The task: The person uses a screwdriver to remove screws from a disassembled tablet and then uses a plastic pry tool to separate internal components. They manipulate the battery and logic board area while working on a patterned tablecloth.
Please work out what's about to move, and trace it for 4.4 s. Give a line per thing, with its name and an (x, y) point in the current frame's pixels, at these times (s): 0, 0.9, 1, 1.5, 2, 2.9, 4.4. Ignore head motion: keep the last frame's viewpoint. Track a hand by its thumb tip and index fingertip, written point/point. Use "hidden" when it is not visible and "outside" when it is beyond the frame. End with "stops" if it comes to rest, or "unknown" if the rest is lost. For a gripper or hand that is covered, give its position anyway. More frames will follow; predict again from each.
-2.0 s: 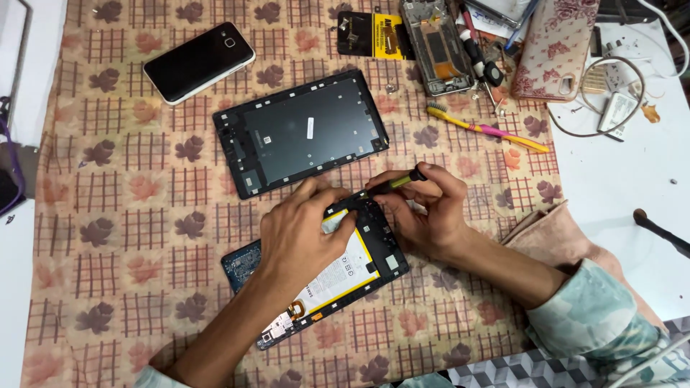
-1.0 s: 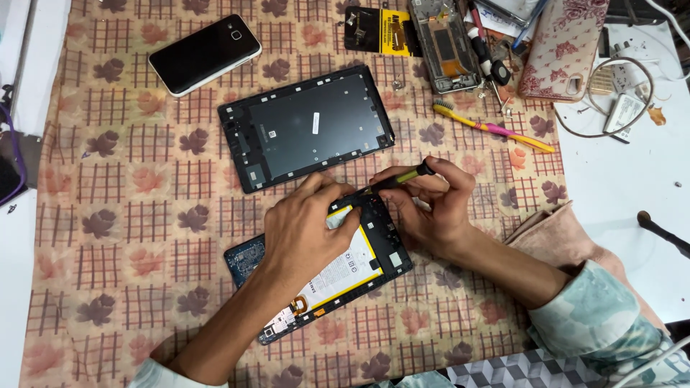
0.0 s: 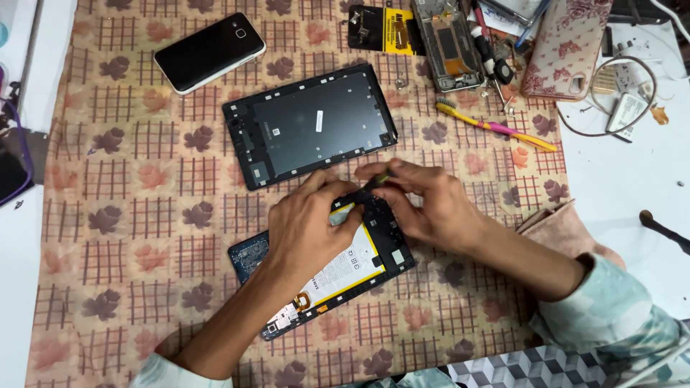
green and black precision screwdriver: (373, 183) (365, 179) (363, 171) (364, 186) (368, 170) (366, 184) (365, 178)
left hand: (354, 211)/(350, 191) (355, 208)/(350, 193) (355, 210)/(351, 193) (354, 210)/(353, 193) (342, 201)/(346, 182) (371, 227)/(338, 159) (369, 225)/(340, 162)
right hand: (384, 188)/(399, 164) (366, 193)/(392, 160) (373, 183)/(389, 159) (360, 194)/(387, 164) (364, 186)/(380, 141) (371, 202)/(363, 159) (358, 196)/(379, 156)

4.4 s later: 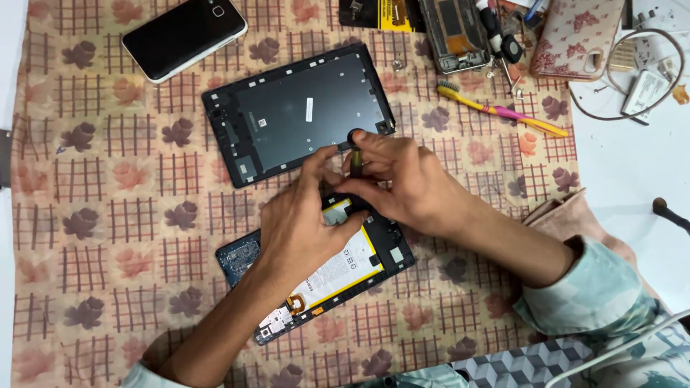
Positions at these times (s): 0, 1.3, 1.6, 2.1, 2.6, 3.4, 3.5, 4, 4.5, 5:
green and black precision screwdriver: (356, 167) (351, 174) (355, 168) (419, 86) (408, 102) (374, 152) (372, 155) (365, 167) (357, 172) (347, 179)
left hand: (361, 215)/(330, 149) (358, 217)/(323, 145) (358, 215)/(321, 145) (334, 197)/(316, 146) (345, 191)/(323, 150) (339, 195)/(322, 148) (341, 194)/(324, 145) (359, 214)/(324, 145) stops
right hand: (349, 186)/(371, 144) (349, 190)/(366, 147) (356, 183)/(378, 142) (401, 93)/(452, 45) (401, 104)/(436, 52) (371, 170)/(392, 113) (371, 170)/(391, 115) (354, 188)/(364, 137) (357, 198)/(355, 140) (348, 198)/(356, 159)

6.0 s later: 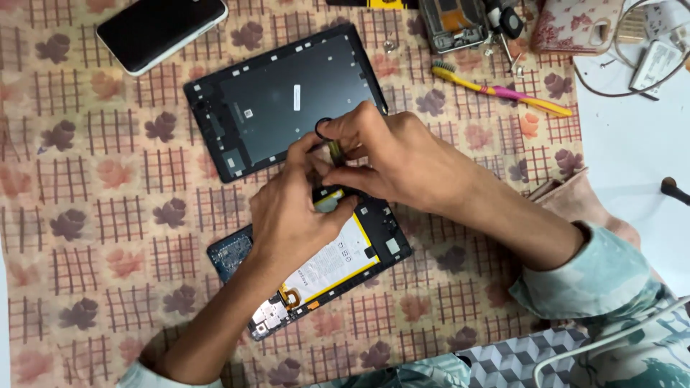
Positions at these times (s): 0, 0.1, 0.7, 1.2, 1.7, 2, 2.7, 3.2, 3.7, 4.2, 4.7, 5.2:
green and black precision screwdriver: (337, 157) (332, 166) (354, 156) (353, 167) (363, 171) (404, 157) (432, 174) (413, 172) (407, 176) (408, 177) (398, 190) (401, 147)
left hand: (352, 199)/(314, 133) (352, 198)/(317, 132) (352, 203)/(315, 131) (219, 73)/(229, 57) (241, 96)/(224, 64) (296, 121)/(299, 131) (342, 197)/(348, 214) (347, 202)/(349, 221) (351, 209)/(351, 226) (351, 208)/(353, 223) (352, 210)/(354, 224) (322, 172)/(344, 169)
right hand: (332, 173)/(336, 128) (333, 174)/(333, 132) (356, 171)/(377, 126) (367, 179)/(381, 151) (370, 193)/(386, 148) (393, 178)/(450, 121) (405, 187)/(493, 159) (397, 191)/(475, 144) (396, 192)/(470, 149) (397, 195)/(467, 150) (380, 213)/(434, 163) (394, 165)/(432, 125)

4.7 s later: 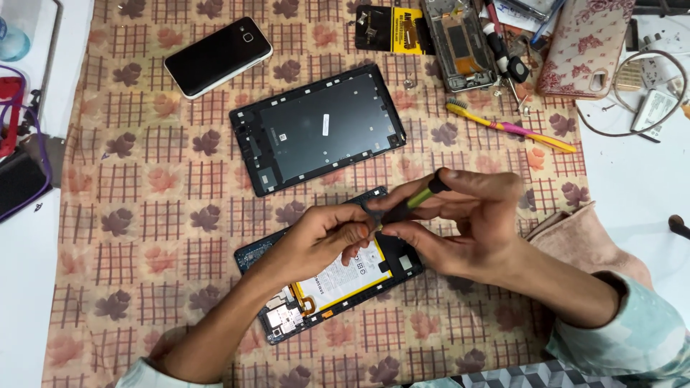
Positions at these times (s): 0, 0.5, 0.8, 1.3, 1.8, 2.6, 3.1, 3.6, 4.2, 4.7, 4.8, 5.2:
green and black precision screwdriver: (410, 203) (413, 170) (409, 172) (406, 173) (409, 174) (411, 164) (416, 162) (414, 168) (404, 202) (413, 176) stops
left hand: (369, 231)/(370, 244) (343, 193)/(363, 193) (344, 194)/(364, 197) (346, 195)/(364, 200) (366, 217)/(368, 203) (378, 230)/(379, 208) (376, 231)/(379, 220) (377, 231)/(378, 222) (374, 231)/(376, 222) (380, 234)/(370, 197) (377, 233)/(366, 195) (359, 224)/(346, 176)
right hand: (394, 226)/(440, 177) (407, 188)/(440, 151) (404, 182)/(439, 156) (402, 187)/(435, 160) (407, 186)/(439, 156) (409, 179)/(433, 118) (409, 179)/(438, 115) (405, 185)/(437, 131) (393, 216)/(436, 165) (407, 190)/(443, 159) (408, 189)/(444, 159) (410, 189)/(442, 150)

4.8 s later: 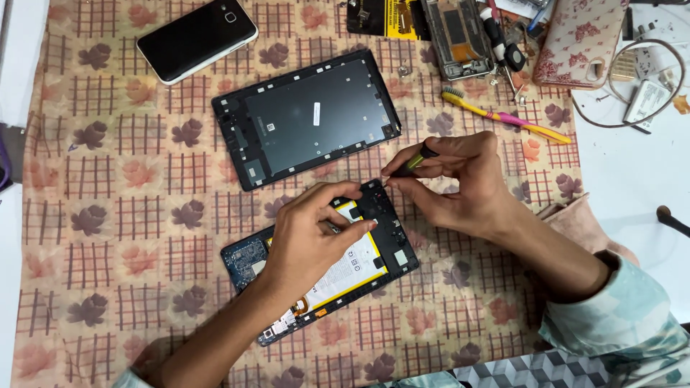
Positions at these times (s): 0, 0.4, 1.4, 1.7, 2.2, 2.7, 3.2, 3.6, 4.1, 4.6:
green and black precision screwdriver: (408, 166) (410, 163) (410, 161) (410, 160) (410, 159) (400, 170) (389, 175) (391, 164) (379, 164) (385, 169)
left hand: (368, 226)/(356, 187) (349, 217)/(335, 166) (349, 218)/(338, 170) (349, 218)/(338, 170) (349, 218)/(338, 171) (352, 217)/(339, 168) stops
right hand: (400, 181)/(440, 149) (403, 180)/(438, 140) (404, 174)/(438, 135) (403, 175)/(439, 136) (402, 175)/(436, 136) (405, 179)/(433, 153) (377, 191)/(417, 149) (382, 187)/(422, 145) (393, 180)/(407, 149) (380, 187)/(408, 145)

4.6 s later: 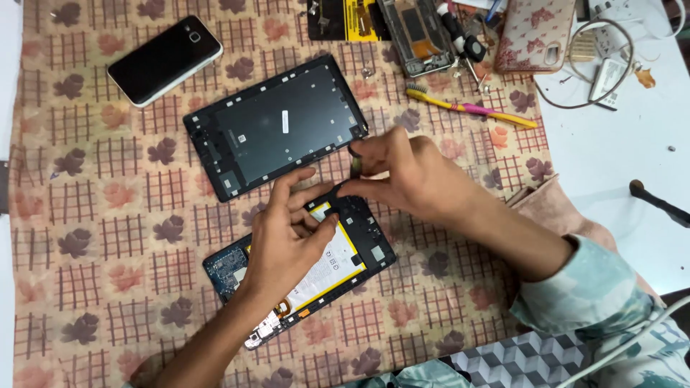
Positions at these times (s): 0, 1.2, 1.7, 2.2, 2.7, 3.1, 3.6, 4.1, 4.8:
green and black precision screwdriver: (356, 168) (336, 176) (349, 164) (381, 157) (376, 162) (375, 162) (375, 163) (371, 166) (371, 173)
left hand: (332, 216)/(311, 172) (243, 96)/(249, 91) (280, 148)/(292, 158) (302, 166)/(318, 189) stops
right hand: (353, 187)/(374, 143) (362, 198)/(364, 170) (353, 171)/(368, 134) (368, 173)/(430, 150) (359, 176)/(419, 151) (358, 179)/(420, 158) (358, 178)/(419, 150) (356, 179)/(416, 159) (368, 204)/(388, 165)

